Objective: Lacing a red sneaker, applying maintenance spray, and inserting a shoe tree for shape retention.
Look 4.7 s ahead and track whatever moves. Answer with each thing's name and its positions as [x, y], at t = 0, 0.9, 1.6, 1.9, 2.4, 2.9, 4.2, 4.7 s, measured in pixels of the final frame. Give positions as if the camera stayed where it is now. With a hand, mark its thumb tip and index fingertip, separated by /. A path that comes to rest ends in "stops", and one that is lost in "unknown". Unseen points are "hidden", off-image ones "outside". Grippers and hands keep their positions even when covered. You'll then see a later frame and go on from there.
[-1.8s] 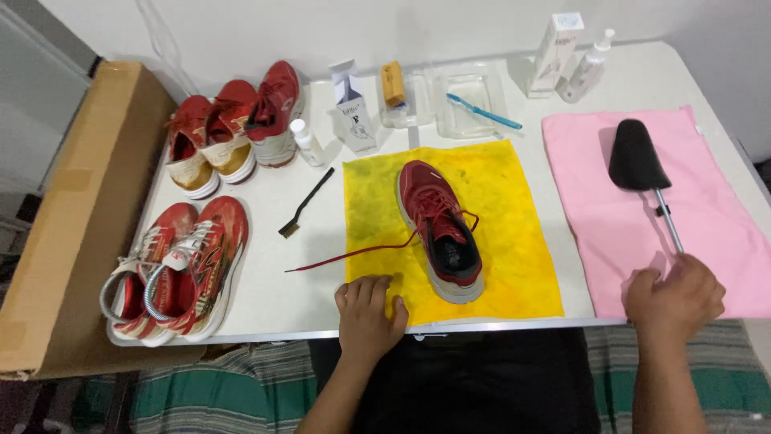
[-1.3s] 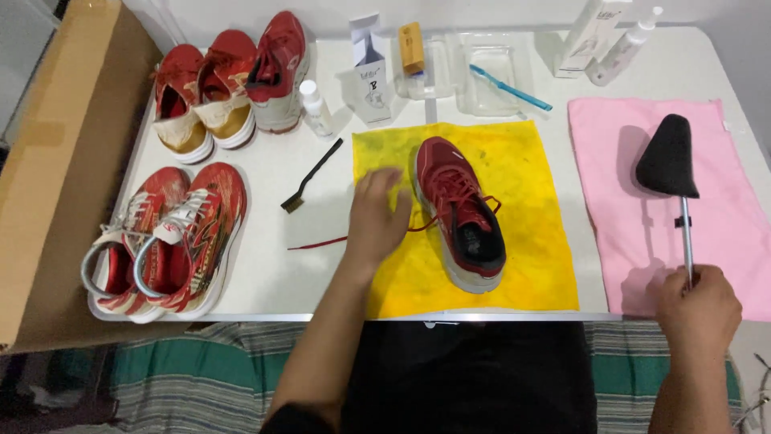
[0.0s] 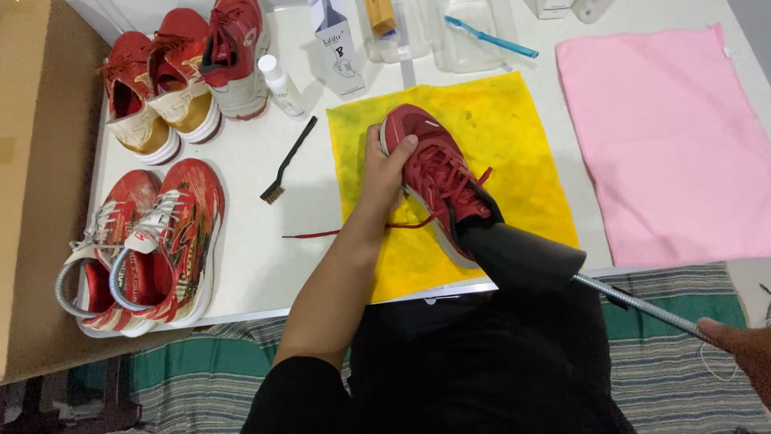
dark red sneaker with red laces: [438, 178] [435, 177] [441, 177] [451, 168] [451, 169] [456, 165] [449, 158] [452, 141]
black shoe tree with metal spring: [566, 272] [524, 255] [496, 223] [508, 237] [492, 240] [496, 231] [487, 209] [485, 181]
left hand: [414, 136]/[397, 124] [413, 135]/[393, 123] [412, 129]/[395, 119] [409, 134]/[401, 116] [421, 140]/[396, 105] [518, 329]/[516, 271] [509, 254]/[493, 258] [511, 208]/[491, 205]
right hand: [699, 320]/[745, 352] [627, 359]/[607, 311] [528, 288]/[527, 251] [545, 313]/[524, 290] [526, 342]/[494, 293] [529, 265]/[530, 234] [476, 233]/[477, 214] [486, 222]/[480, 195]

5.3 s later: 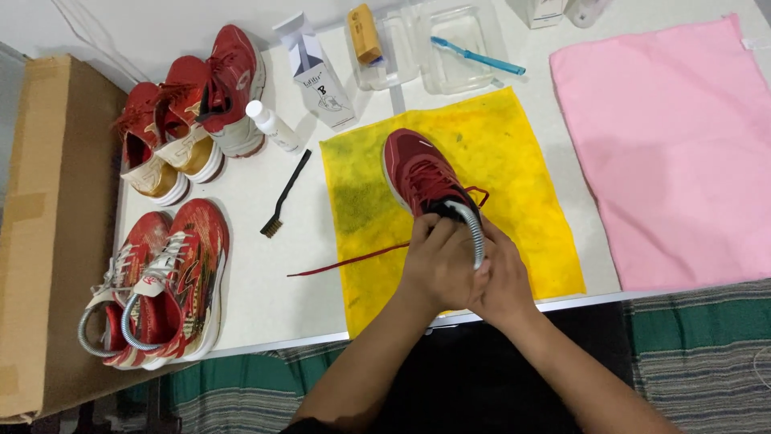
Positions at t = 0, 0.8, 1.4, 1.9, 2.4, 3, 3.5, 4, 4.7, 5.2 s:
dark red sneaker with red laces: [428, 184] [423, 192] [413, 185] [418, 189] [430, 197] [430, 194] [420, 186] [423, 189] [439, 211] [474, 199]
black shoe tree with metal spring: [472, 225] [473, 239] [484, 254] [481, 247] [478, 235] [480, 240] [480, 243] [479, 241] [507, 214] [576, 172]
left hand: [489, 261]/[475, 246] [483, 269]/[475, 250] [512, 291]/[492, 215] [509, 275]/[506, 239] [461, 233]/[453, 203] [459, 225]/[467, 211] [453, 215]/[473, 204] [462, 231]/[462, 205] [410, 227]/[397, 190] [421, 240]/[408, 217]
right hand: [482, 262]/[477, 227] [462, 276]/[475, 237] [450, 275]/[476, 226] [458, 280]/[486, 222] [456, 281]/[487, 221] [456, 280]/[486, 222] [453, 281]/[484, 223] [455, 282]/[485, 222] [468, 266]/[495, 217] [519, 240]/[535, 212]

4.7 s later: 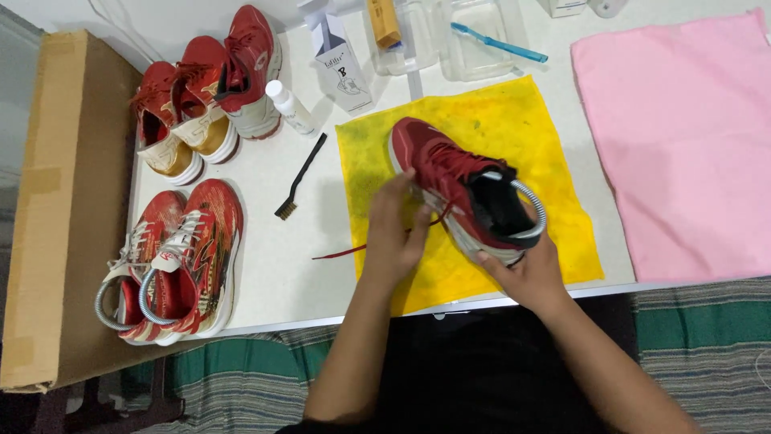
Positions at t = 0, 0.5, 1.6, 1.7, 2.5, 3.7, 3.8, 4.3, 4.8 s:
dark red sneaker with red laces: [461, 189] [498, 178] [453, 230] [454, 231] [461, 222] [491, 214] [502, 212] [510, 218] [507, 217]
black shoe tree with metal spring: [523, 200] [592, 161] [528, 204] [530, 205] [533, 181] [549, 163] [562, 158] [586, 153] [603, 196]
left hand: [426, 208]/[415, 171] [435, 223]/[423, 201] [390, 195]/[380, 158] [391, 197]/[382, 158] [374, 193]/[379, 160] [388, 202]/[402, 171] [420, 210]/[403, 165] [433, 232]/[412, 171] [455, 247]/[405, 165]
right hand: [482, 251]/[510, 203] [533, 227]/[550, 200] [525, 205]/[526, 195] [526, 208]/[524, 195] [521, 273]/[550, 240] [580, 263]/[575, 233] [585, 258]/[587, 227] [581, 274]/[593, 231] [558, 272]/[594, 241]

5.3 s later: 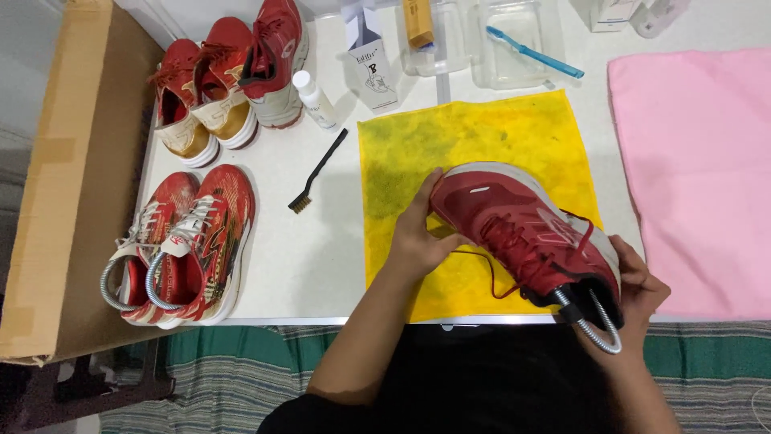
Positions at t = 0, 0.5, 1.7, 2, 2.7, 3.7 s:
dark red sneaker with red laces: [528, 239] [508, 222] [496, 225] [498, 225] stops
black shoe tree with metal spring: [587, 324] [550, 306] [514, 268] stops
left hand: [476, 238]/[441, 171] [466, 217]/[452, 173] [447, 233]/[460, 246] [398, 217]/[404, 228] [242, 215]/[253, 210] [369, 273]/[375, 266]
right hand: [560, 295]/[629, 283] [502, 323]/[561, 273] [673, 190]/[669, 200] [715, 220]/[694, 209] [705, 230]/[709, 227] [626, 387]/[601, 379]

